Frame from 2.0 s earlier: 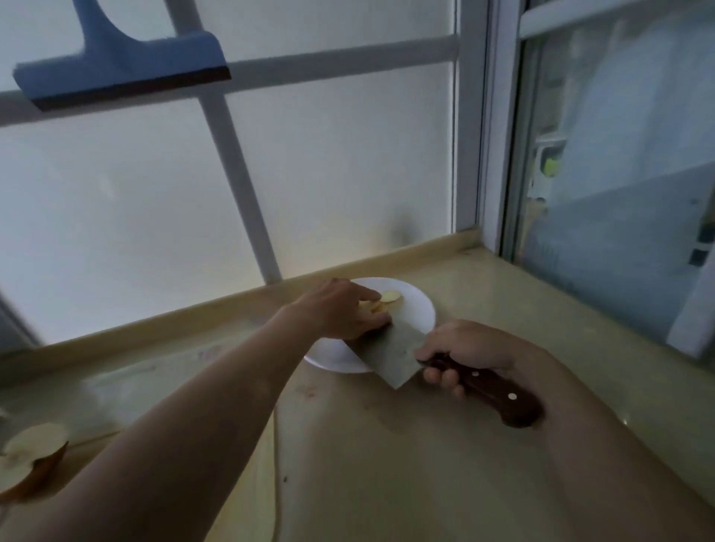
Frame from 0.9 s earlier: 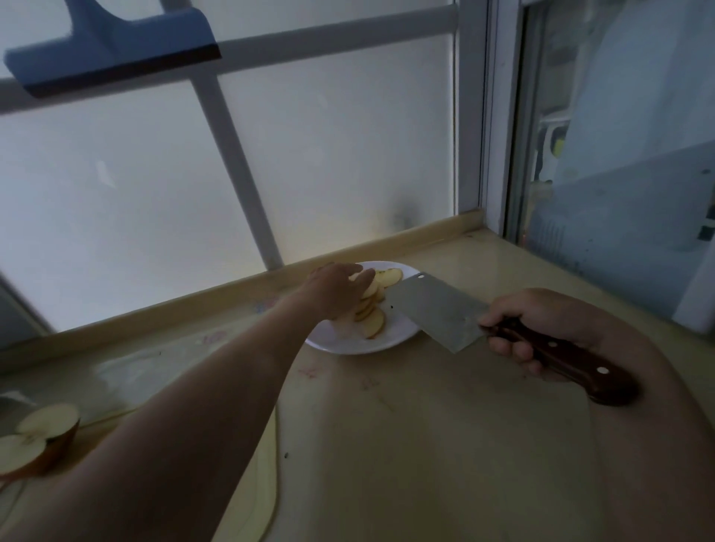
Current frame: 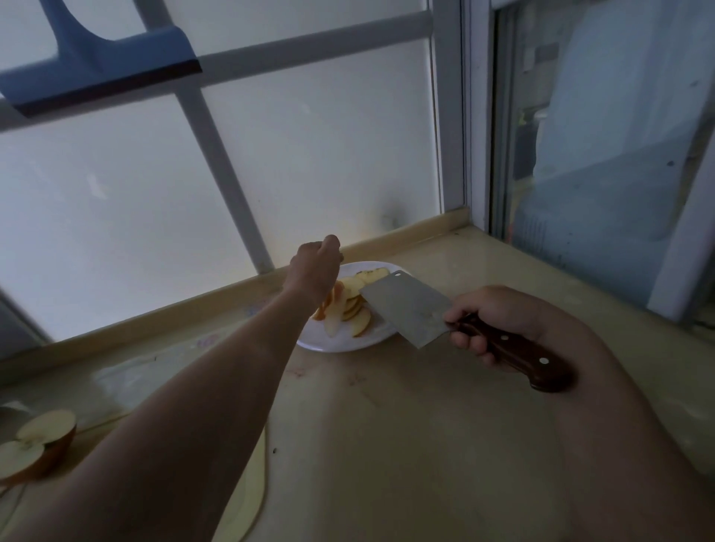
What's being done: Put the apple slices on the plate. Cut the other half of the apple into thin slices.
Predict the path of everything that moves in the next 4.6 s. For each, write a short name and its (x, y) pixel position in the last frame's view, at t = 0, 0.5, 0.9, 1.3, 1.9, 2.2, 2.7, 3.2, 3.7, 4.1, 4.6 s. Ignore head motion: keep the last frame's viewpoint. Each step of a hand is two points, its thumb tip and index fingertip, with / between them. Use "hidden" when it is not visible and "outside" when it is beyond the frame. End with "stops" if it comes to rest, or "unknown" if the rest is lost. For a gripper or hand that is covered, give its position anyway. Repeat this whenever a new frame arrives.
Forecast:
cleaver with brown wooden handle: (422, 311) (413, 311) (339, 364) (254, 436) (230, 441) (214, 466) (248, 440) (370, 368) (417, 333) (397, 343) (233, 459)
few thin apple slices: hidden hidden (183, 407) (183, 407) (189, 400) (192, 394) (226, 348) (346, 289) (349, 309) (333, 319) (333, 319)
left hand: (332, 242)/(345, 261) (306, 252)/(315, 249) (188, 332)/(199, 320) (139, 452)/(153, 403) (147, 429)/(164, 394) (150, 431)/(168, 397) (194, 371)/(212, 369) (332, 297)/(341, 308) (327, 301)/(325, 316) (298, 292)/(307, 284) (98, 418)/(116, 399)
right hand: (443, 322)/(450, 331) (436, 322)/(446, 335) (369, 377)/(372, 388) (278, 447)/(272, 454) (253, 450)/(254, 451) (240, 469)/(243, 469) (274, 449)/(279, 452) (386, 376)/(393, 385) (437, 346)/(443, 356) (423, 357)/(432, 370) (261, 463)/(262, 473)

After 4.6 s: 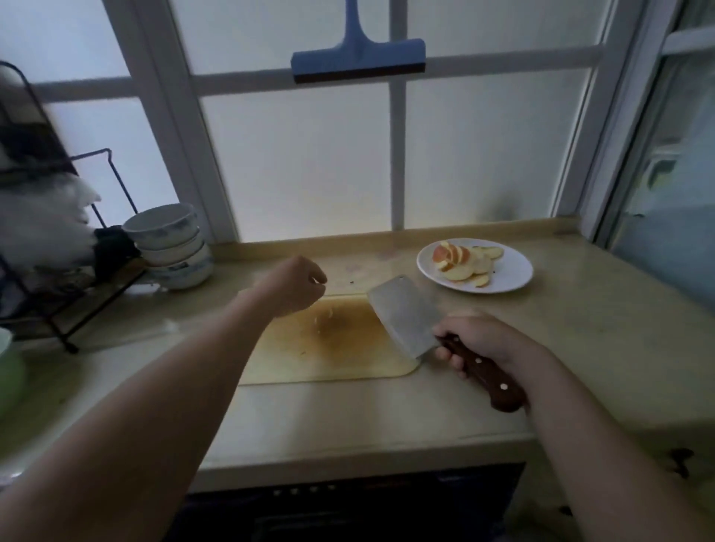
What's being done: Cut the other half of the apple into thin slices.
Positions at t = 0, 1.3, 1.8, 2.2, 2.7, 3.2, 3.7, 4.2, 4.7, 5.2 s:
cleaver with brown wooden handle: (414, 324) (370, 320) (370, 324) (372, 324) (372, 324) (356, 305) (340, 283) (341, 283) (338, 286) (346, 308)
red apple half: hidden (303, 300) (317, 310) (317, 312) (316, 314) (321, 311) stops
left hand: (319, 284)/(323, 279) (311, 307)/(285, 272) (323, 322)/(310, 279) (318, 310)/(305, 283) (313, 305)/(314, 289) (319, 309)/(312, 280) stops
right hand: (431, 332)/(435, 335) (387, 332)/(389, 335) (385, 333)/(386, 336) (387, 336)/(387, 336) (388, 334)/(387, 336) (377, 319)/(366, 323) (359, 291)/(344, 278) (361, 293)/(343, 275) (358, 295)/(339, 280) (370, 315)/(363, 308)

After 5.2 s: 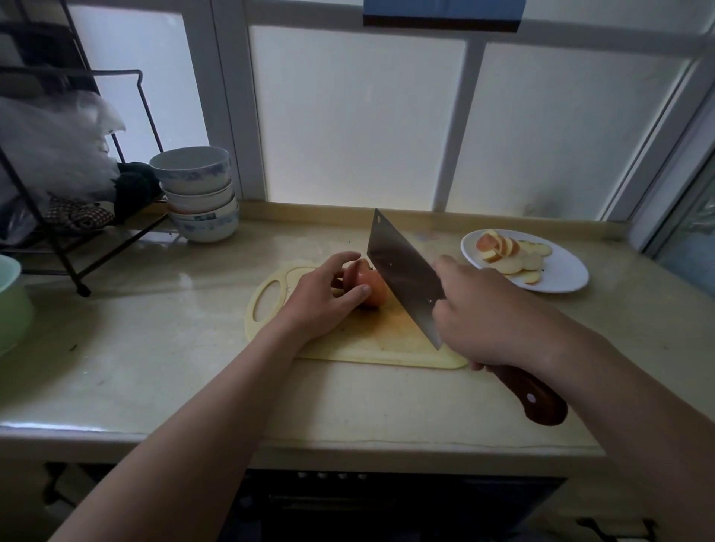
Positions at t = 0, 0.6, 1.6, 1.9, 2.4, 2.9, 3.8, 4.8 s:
cleaver with brown wooden handle: (413, 287) (422, 298) (380, 281) (385, 286) (397, 257) (390, 260) (394, 293) (384, 255)
right hand: (442, 299)/(432, 290) (454, 312)/(414, 232) (401, 302)/(373, 243) (417, 313)/(375, 245) (420, 278)/(403, 208) (415, 280)/(396, 212) (424, 318)/(395, 243) (407, 274)/(391, 207)

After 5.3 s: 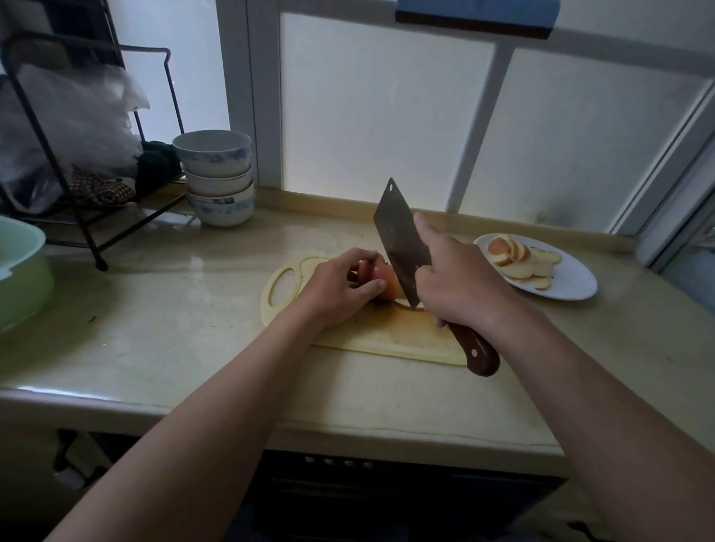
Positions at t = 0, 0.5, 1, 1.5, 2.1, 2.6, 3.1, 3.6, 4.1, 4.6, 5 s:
cleaver with brown wooden handle: (406, 249) (405, 248) (415, 284) (403, 278) (397, 283) (420, 269) (409, 254) (405, 261) (401, 276) (403, 291) (450, 281)
right hand: (427, 267)/(417, 199) (425, 267)/(415, 199) (439, 305)/(424, 228) (425, 303)/(406, 232) (422, 313)/(391, 244) (443, 287)/(426, 218) (426, 274)/(423, 206) (429, 289)/(420, 217) (424, 314)/(412, 235) (425, 314)/(403, 244) (476, 298)/(458, 246)

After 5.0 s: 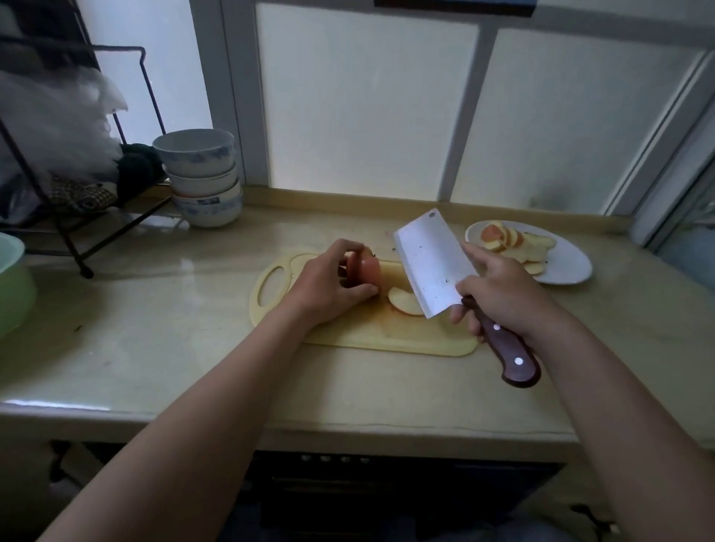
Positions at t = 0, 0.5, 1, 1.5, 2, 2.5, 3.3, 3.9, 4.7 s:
cleaver with brown wooden handle: (440, 272) (445, 279) (459, 275) (471, 269) (476, 270) (477, 270) (477, 268) (484, 267) (486, 267)
red apple half: (363, 273) (374, 262) (372, 296) (385, 302) stops
pair of crescent apple slices: (406, 302) (406, 302) (406, 302) (406, 302) (409, 294) (407, 296) (422, 290) (416, 278) (428, 278)
left hand: (375, 288)/(364, 248) (363, 252)/(359, 240) (379, 279)/(349, 278) (418, 301)/(415, 274) (427, 296)/(421, 283) (418, 303)/(406, 292) (436, 286)/(417, 284) (406, 280)/(411, 287) (424, 276)/(425, 286)
right hand: (466, 287)/(447, 235) (461, 299)/(461, 256) (472, 295)/(473, 256) (480, 292)/(477, 258) (481, 293)/(480, 260) (482, 293)/(483, 259) (484, 292)/(475, 259) (488, 288)/(479, 261) (491, 288)/(482, 262)

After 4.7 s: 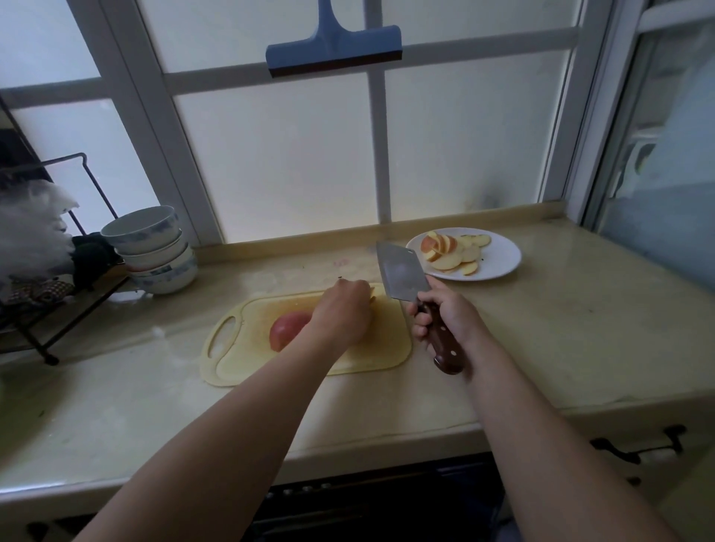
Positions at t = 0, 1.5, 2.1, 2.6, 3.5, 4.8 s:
cleaver with brown wooden handle: (407, 278) (353, 307) stops
left hand: (356, 298)/(360, 307) (326, 326)/(309, 326) (335, 319)/(304, 308) (328, 315)/(300, 309) (328, 317)/(307, 309) (329, 317)/(307, 308)
right hand: (416, 296)/(402, 275) (371, 325)/(348, 294) (368, 327)/(339, 302) (368, 327)/(340, 299) (368, 327)/(345, 287) (370, 326)/(351, 287)

